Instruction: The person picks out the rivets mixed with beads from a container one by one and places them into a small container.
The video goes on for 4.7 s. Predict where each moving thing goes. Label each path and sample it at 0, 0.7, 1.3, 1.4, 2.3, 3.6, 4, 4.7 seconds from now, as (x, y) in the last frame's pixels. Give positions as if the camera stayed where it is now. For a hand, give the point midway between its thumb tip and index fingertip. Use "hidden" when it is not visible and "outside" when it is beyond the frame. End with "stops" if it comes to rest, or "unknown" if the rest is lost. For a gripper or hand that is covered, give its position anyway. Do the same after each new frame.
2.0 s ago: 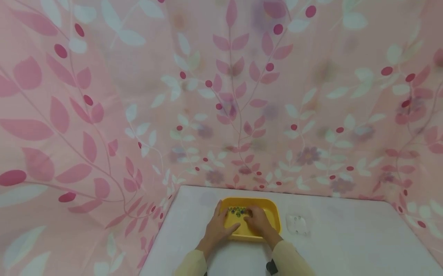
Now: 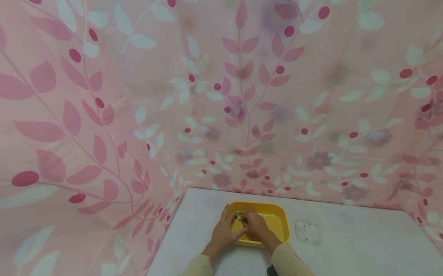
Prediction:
small metal rivet: hidden hidden (248, 210) (250, 210) (254, 213) (287, 205) (301, 206) (316, 212)
right hand: (241, 224) (242, 222) (247, 213) (249, 213) (254, 215) (287, 207) (300, 207) (316, 214)

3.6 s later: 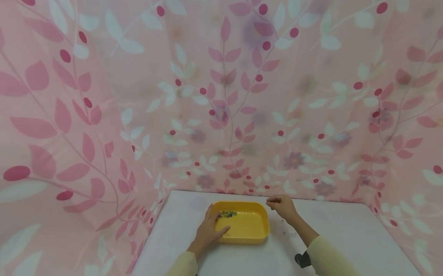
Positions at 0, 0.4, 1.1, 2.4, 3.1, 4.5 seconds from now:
small metal rivet: (267, 202) (279, 201) (292, 207) (289, 217) (289, 219) hidden
right hand: (267, 203) (278, 202) (292, 208) (289, 218) (290, 220) (292, 207)

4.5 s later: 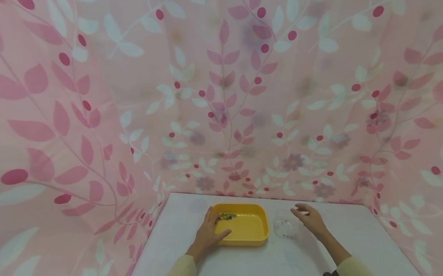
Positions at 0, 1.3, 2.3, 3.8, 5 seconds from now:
right hand: (292, 209) (255, 212) (248, 217) (231, 217) (220, 223)

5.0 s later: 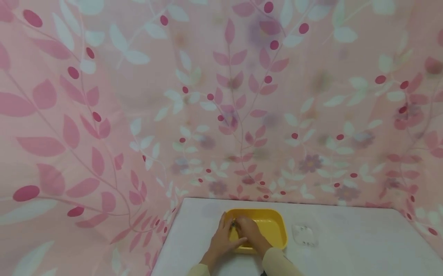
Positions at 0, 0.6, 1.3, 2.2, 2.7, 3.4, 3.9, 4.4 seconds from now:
small metal rivet: hidden hidden hidden hidden (239, 222) (247, 217) (258, 211) (276, 206)
right hand: (234, 228) (235, 230) (233, 232) (234, 231) (237, 226) (245, 220) (257, 215) (276, 208)

